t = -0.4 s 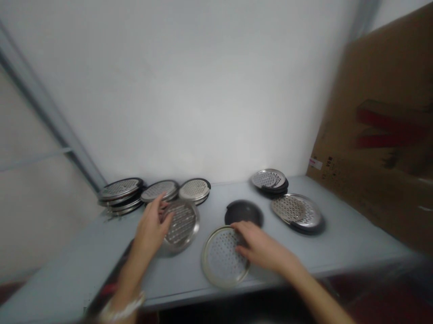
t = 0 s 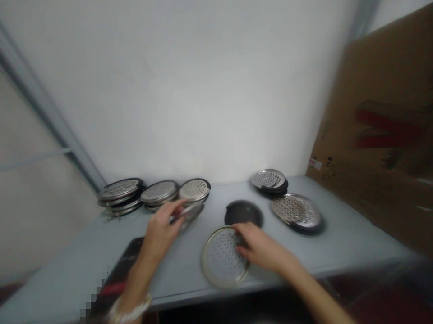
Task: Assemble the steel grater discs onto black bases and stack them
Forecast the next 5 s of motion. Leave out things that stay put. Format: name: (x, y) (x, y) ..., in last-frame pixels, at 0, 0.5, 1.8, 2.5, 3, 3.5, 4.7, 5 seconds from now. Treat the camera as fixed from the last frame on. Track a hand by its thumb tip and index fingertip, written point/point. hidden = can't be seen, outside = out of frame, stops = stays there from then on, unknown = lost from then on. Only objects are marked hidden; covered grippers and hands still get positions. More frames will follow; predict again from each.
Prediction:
perforated steel disc lid: (187, 216) (189, 215) (192, 243) (219, 260) (219, 260) (218, 259) (218, 253) (222, 241)
black round base: (244, 214) (244, 214) (244, 214) (244, 214) (244, 214) (244, 214) (237, 220) (234, 219)
left hand: (185, 213)/(188, 201) (184, 210)/(185, 207) (190, 258)/(201, 257) (231, 314)/(222, 269) (220, 290)/(225, 254) (221, 286)/(226, 259) (215, 279)/(221, 252) (224, 264)/(229, 241)
right hand: (240, 250)/(231, 229) (239, 253)/(230, 233) (231, 266)/(227, 252) (236, 238)/(230, 239) (232, 251)/(227, 241) (231, 256)/(228, 242) (252, 229)/(245, 217) (244, 222)/(242, 217)

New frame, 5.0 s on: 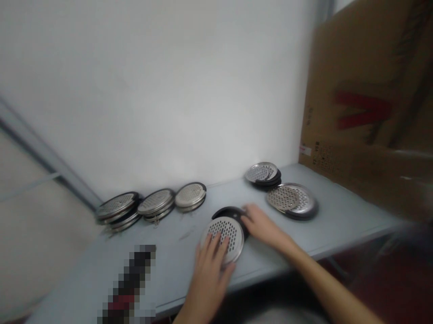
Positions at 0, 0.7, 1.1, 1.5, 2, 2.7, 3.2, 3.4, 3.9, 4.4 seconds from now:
perforated steel disc lid: (223, 240) (228, 227) (223, 222) (227, 248) hidden hidden hidden hidden hidden hidden
black round base: (232, 217) (230, 218) (231, 219) (226, 227) (227, 233) (227, 226) stops
small metal ring clip: (185, 236) (185, 236) (185, 236) hidden hidden (192, 235) (221, 229) (226, 226) stops
left hand: (227, 262)/(230, 239) (234, 247)/(237, 225) (221, 224)/(225, 215) (211, 228)/(216, 244) (184, 234)/(182, 233) (194, 235)/(194, 235) (227, 229)/(224, 230) (213, 229)/(216, 229) (196, 237)/(199, 237) (194, 241)/(197, 241)
right hand: (243, 218)/(241, 213) (243, 214)/(239, 214) (241, 203)/(236, 198) (232, 230)/(230, 206) (235, 245)/(235, 212) (243, 245)/(234, 215) (224, 235)/(219, 238) (228, 228)/(227, 238) (229, 227)/(226, 232) (228, 227)/(228, 232)

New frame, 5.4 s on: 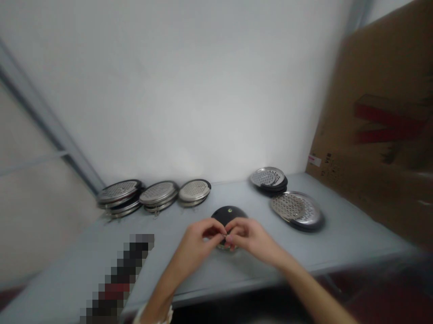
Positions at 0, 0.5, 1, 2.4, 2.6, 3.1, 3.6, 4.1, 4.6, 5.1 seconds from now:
small metal ring clip: (225, 238) (227, 229) (228, 229) (225, 236) (225, 235) (229, 233) (232, 232) (230, 231) (231, 225) (231, 226)
left hand: (227, 235)/(227, 237) (226, 231)/(227, 228) (230, 230)/(229, 231) (230, 239)/(227, 247) (228, 236)/(225, 244) (231, 237)/(231, 242) (230, 237)/(234, 243) (227, 238)/(232, 242) (229, 232)/(233, 233) (230, 232)/(235, 235)
right hand: (224, 239)/(224, 235) (227, 235)/(231, 232) (225, 230)/(226, 233) (225, 237)/(226, 242) (224, 236)/(224, 240) (229, 233)/(229, 238) (232, 233)/(230, 238) (233, 234)/(230, 238) (232, 225)/(232, 233) (233, 227)/(232, 235)

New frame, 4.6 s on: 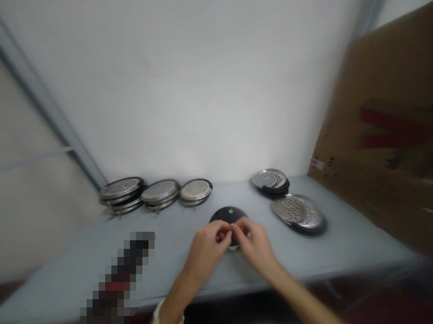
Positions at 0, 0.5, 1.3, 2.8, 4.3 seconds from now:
left hand: (229, 233)/(233, 234) (231, 233)/(235, 236) (226, 236)/(231, 237) (223, 239)/(226, 242) (228, 233)/(229, 239)
right hand: (232, 225)/(232, 234) (233, 227)/(232, 235) (236, 227)/(226, 224) (236, 235)/(229, 240) (230, 233)/(230, 244)

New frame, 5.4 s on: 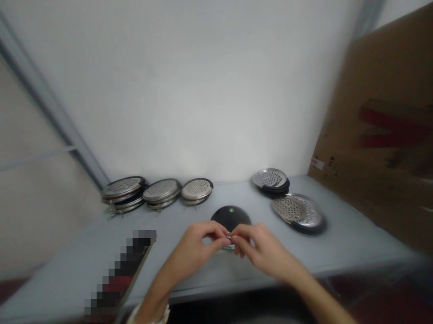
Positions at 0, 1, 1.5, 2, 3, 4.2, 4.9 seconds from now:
left hand: (229, 239)/(229, 247) (229, 233)/(230, 240) (230, 236)/(230, 241) (230, 234)/(231, 241) (229, 232)/(231, 232) (225, 238)/(229, 242) (222, 239)/(229, 243)
right hand: (232, 238)/(232, 253) (232, 236)/(236, 251) (232, 237)/(235, 253) (231, 238)/(232, 251) (225, 243)/(224, 234) (236, 240)/(231, 244) (235, 243)/(228, 244)

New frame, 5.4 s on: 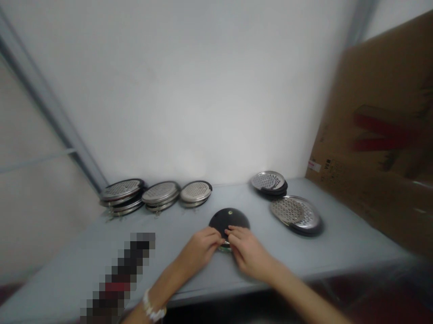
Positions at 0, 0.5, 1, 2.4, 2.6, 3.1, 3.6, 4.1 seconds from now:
black round base: (229, 226) (229, 226) (230, 223) (178, 183) stops
loose steel discs on black base: (296, 215) (296, 215) (296, 215) (296, 215) (296, 215) (296, 215) (287, 216) (242, 230)
left hand: (219, 242)/(225, 247) (223, 242)/(229, 249) (225, 253)/(228, 242) unknown
right hand: (234, 249)/(224, 244) (237, 250)/(224, 243) (237, 245)/(229, 245) (253, 213)/(249, 208) (274, 216)/(275, 201) (301, 202)/(311, 199) (299, 209)/(298, 205) (268, 213)/(262, 210)

